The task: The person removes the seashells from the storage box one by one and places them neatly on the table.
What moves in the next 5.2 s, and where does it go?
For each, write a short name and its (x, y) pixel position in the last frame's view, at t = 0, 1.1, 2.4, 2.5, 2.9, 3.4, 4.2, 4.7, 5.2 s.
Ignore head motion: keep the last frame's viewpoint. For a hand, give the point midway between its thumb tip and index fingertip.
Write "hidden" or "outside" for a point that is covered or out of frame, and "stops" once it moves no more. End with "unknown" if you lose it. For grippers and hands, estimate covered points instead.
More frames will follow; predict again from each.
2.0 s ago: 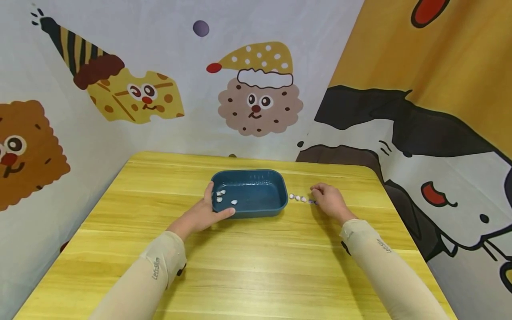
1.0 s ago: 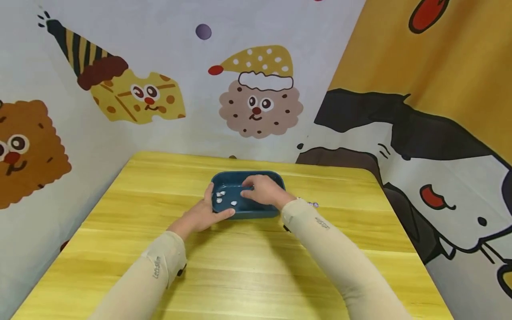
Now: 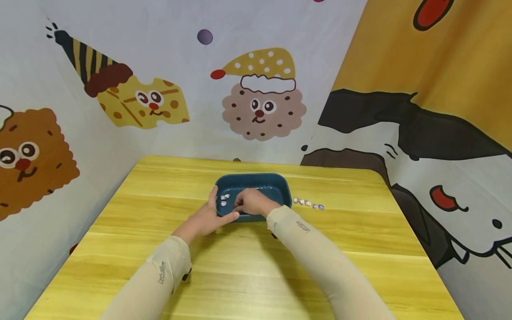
small white seashell: hidden hidden hidden hidden hidden hidden hidden (276, 190) (324, 200)
right hand: (236, 212) (240, 204) (244, 202) (244, 202) (244, 207) (249, 209) (254, 203) (278, 188) (327, 195)

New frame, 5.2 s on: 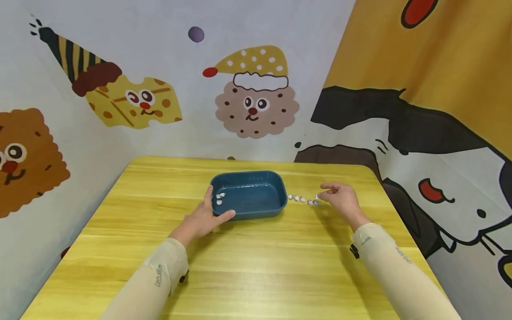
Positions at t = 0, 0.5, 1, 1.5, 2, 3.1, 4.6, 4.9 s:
small white seashell: (318, 196) (309, 204) (310, 208) (309, 210) (308, 210) (301, 213) stops
right hand: (320, 191) (313, 197) (313, 204) (312, 205) (311, 206) (305, 209) (312, 209) (321, 198)

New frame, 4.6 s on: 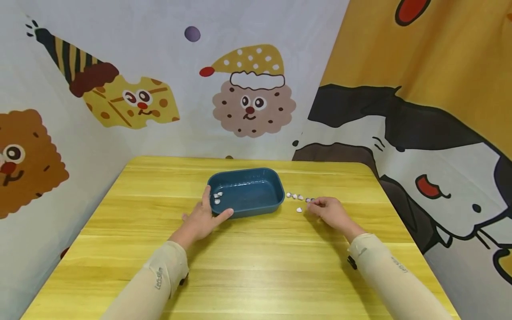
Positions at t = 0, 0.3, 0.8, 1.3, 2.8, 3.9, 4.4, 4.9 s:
small white seashell: (220, 194) (220, 194) (220, 194) hidden (310, 211) stops
right hand: (310, 207) (319, 196) (270, 182) (214, 196) (311, 209) (297, 185) (213, 195) (217, 197)

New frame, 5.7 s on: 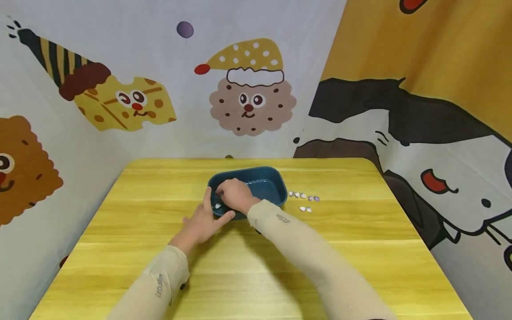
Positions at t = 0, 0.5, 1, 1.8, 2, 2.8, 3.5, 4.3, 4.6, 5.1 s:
small white and purple seashell: hidden (279, 175) (322, 206) (314, 218) (316, 215) stops
right hand: (220, 194) (280, 179) (324, 207) (317, 216) (316, 217) (315, 209) (280, 198) (222, 211) stops

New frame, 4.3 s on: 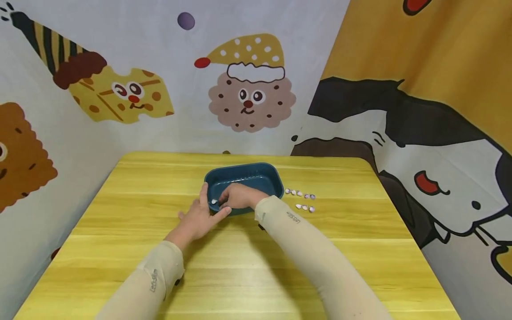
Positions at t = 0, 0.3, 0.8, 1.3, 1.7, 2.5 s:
small white seashell: (214, 202) (214, 202) (221, 197) (228, 192) (234, 188) hidden
right hand: (219, 207) (217, 205) (216, 208) (218, 205) (232, 188) unknown

